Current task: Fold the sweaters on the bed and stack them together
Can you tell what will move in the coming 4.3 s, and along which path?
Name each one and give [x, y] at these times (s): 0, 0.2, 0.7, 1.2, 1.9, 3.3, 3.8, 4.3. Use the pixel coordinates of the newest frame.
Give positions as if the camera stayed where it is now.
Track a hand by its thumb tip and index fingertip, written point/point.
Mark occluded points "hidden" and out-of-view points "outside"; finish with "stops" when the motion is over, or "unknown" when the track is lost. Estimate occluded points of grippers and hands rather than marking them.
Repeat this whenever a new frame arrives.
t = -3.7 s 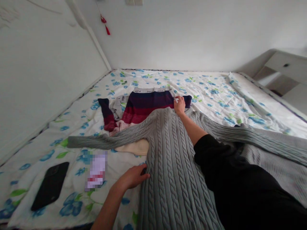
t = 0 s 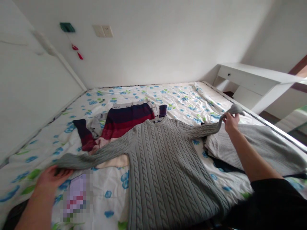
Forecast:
grey cable-knit sweater: [166, 167] [165, 170] [166, 169] [168, 169] [166, 168] [169, 174] [170, 175] [167, 171]
right hand: [225, 112]/[230, 110] [172, 120]/[172, 113] [193, 169]/[188, 167] [203, 162]/[198, 160] [202, 162]/[199, 158] [214, 194]/[212, 187] [219, 197]/[219, 187] [201, 174]/[207, 175]

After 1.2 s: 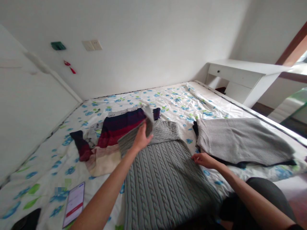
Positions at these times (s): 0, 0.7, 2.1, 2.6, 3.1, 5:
grey cable-knit sweater: [162, 171] [160, 170] [161, 176] [163, 177] [162, 173] [160, 164]
right hand: [195, 161]/[191, 159] [195, 161]/[192, 157] [205, 191]/[205, 184] [211, 193]/[212, 184] [194, 173]/[200, 173] unknown

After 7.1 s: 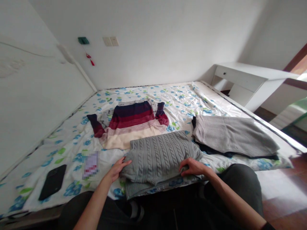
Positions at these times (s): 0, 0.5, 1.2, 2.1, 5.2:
grey cable-knit sweater: [161, 160] [161, 160] [159, 158] [159, 158] [162, 152]
left hand: [134, 162]/[133, 158] [135, 152]/[134, 154] [131, 148]/[130, 145] [143, 176]/[147, 175] [131, 167]/[130, 159]
right hand: [182, 178]/[179, 175] [186, 141]/[187, 140] [187, 140]/[186, 137] [184, 167]/[177, 166] [197, 151]/[196, 144]

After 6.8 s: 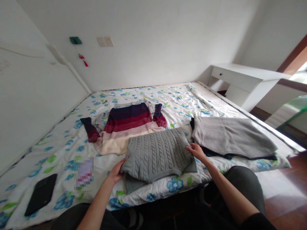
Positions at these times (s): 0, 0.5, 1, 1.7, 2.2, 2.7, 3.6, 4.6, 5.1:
grey cable-knit sweater: [159, 155] [159, 155] [159, 157] [160, 156] [161, 156] [162, 158] [160, 158] [306, 111] [240, 130]
left hand: [130, 159]/[131, 160] [128, 161]/[127, 162] [133, 166]/[132, 164] [143, 185]/[153, 172] [153, 186]/[156, 180] [136, 164]/[132, 163] [136, 167]/[135, 162] [191, 118]/[193, 114] [183, 150]/[180, 147]
right hand: [187, 148]/[188, 146] [190, 151]/[192, 150] [189, 153]/[189, 153] [186, 171]/[183, 167] [187, 178]/[183, 173] [192, 152]/[195, 149] unknown

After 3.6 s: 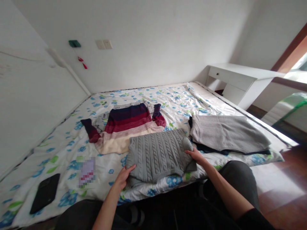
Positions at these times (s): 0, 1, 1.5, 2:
grey cable-knit sweater: [160, 155] [270, 103] [233, 126] [229, 129]
left hand: [136, 164]/[136, 160] [188, 117]/[190, 113] [182, 147]/[179, 145] [127, 160]/[129, 157]

